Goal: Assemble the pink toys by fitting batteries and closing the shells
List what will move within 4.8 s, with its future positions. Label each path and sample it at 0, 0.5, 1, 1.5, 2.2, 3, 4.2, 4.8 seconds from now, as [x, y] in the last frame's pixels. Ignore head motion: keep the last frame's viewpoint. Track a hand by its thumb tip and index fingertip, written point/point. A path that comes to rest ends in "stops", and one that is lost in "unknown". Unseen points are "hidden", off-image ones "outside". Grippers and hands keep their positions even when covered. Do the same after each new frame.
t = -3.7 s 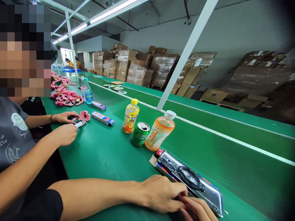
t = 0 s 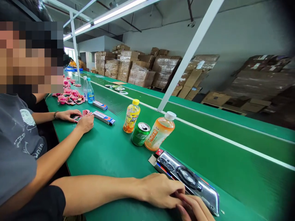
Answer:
pink toy camera: [82, 116] [82, 116] [82, 116] [82, 116] [82, 116] outside outside outside
small silver battery: hidden hidden hidden hidden [117, 150] outside outside outside
left hand: [184, 207]/[182, 196] [184, 208]/[182, 198] [184, 208]/[182, 201] [181, 205]/[181, 203] [184, 210]/[176, 219] outside/[141, 215] outside outside

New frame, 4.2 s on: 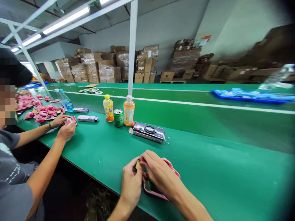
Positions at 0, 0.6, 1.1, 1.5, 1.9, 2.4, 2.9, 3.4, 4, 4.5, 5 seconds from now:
pink toy camera: [160, 181] [160, 181] [160, 181] [160, 181] [157, 175] [158, 178] [158, 179] stops
small silver battery: [137, 165] [139, 160] [148, 174] [158, 188] [157, 175] [155, 180] [156, 181] [159, 184] [165, 187] stops
yellow adhesive backing paper: [137, 164] outside hidden hidden hidden hidden hidden hidden hidden hidden hidden
left hand: [145, 160]/[146, 157] [138, 162]/[136, 158] unknown
right hand: [144, 161]/[141, 167] outside unknown

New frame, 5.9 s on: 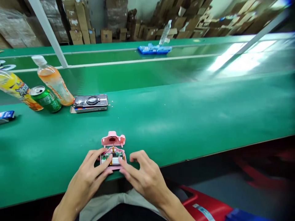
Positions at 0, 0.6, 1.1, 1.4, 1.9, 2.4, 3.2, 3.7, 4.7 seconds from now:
pink toy camera: [113, 152] [109, 158] [89, 158] [89, 146] [84, 129] [97, 128] [108, 134] [129, 130] [134, 87]
small silver battery: [116, 161] [111, 163] [95, 156] [94, 147] hidden hidden hidden hidden hidden
small silver battery: hidden hidden hidden hidden [57, 153] [57, 153] [57, 153] [57, 153] [64, 149]
left hand: [107, 168]/[114, 156] [105, 169]/[99, 151] [71, 148]/[87, 128] [69, 137]/[88, 121] [68, 128]/[79, 111] [79, 126]/[87, 111] [101, 130]/[97, 117] [71, 187]/[59, 169] [53, 157]/[56, 147]
right hand: [126, 163]/[121, 157] [103, 147]/[115, 141] [91, 151]/[79, 148] [91, 129]/[83, 128] [87, 135]/[89, 126] [102, 135]/[102, 126] [115, 138]/[118, 135] [131, 136]/[129, 120] [63, 156]/[58, 155]

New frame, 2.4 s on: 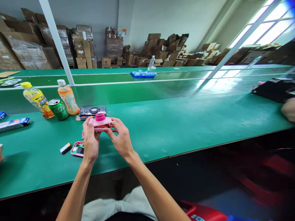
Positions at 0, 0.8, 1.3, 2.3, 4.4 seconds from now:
pink toy camera: [100, 123] [106, 130] [125, 132] [134, 99] [134, 99]
small silver battery: [65, 148] [65, 148] [65, 148] [72, 145] [88, 153]
left hand: [89, 122]/[92, 114] [102, 127]/[99, 119] [78, 170]/[71, 154] [66, 147]/[66, 143] [84, 158]/[89, 149]
right hand: [103, 127]/[103, 124] [112, 131]/[114, 131] [124, 134]/[122, 123] [71, 149]/[67, 148] [165, 167]/[161, 153]

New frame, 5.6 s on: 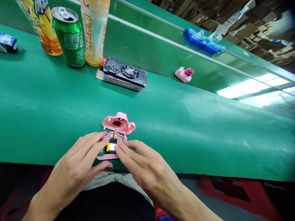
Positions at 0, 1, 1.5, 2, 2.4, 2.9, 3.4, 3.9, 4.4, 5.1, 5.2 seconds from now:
pink toy camera: [115, 136] [120, 150] [120, 152] [126, 160] hidden [194, 124] hidden [229, 187] [202, 60] [225, 55] [225, 55]
pink toy camera: hidden hidden hidden hidden hidden hidden hidden hidden [85, 110] [120, 145] [122, 150]
small silver battery: [112, 147] [116, 155] [115, 153] [103, 138] hidden hidden hidden hidden hidden hidden hidden
small battery with yellow backing: hidden hidden hidden hidden hidden hidden [91, 91] [91, 91] [91, 91] [94, 114] [97, 118]
left hand: [109, 160]/[110, 143] [107, 164]/[115, 152] [107, 162]/[106, 154] [59, 140]/[87, 102] unknown
right hand: [126, 156]/[115, 150] [141, 157]/[132, 152] [103, 130]/[118, 128] [125, 131]/[111, 117] [137, 114]/[119, 114] [138, 110]/[139, 107] [178, 134]/[163, 122] [165, 160]/[161, 148] [185, 59]/[189, 68] [131, 132]/[127, 124] [134, 129]/[129, 127]

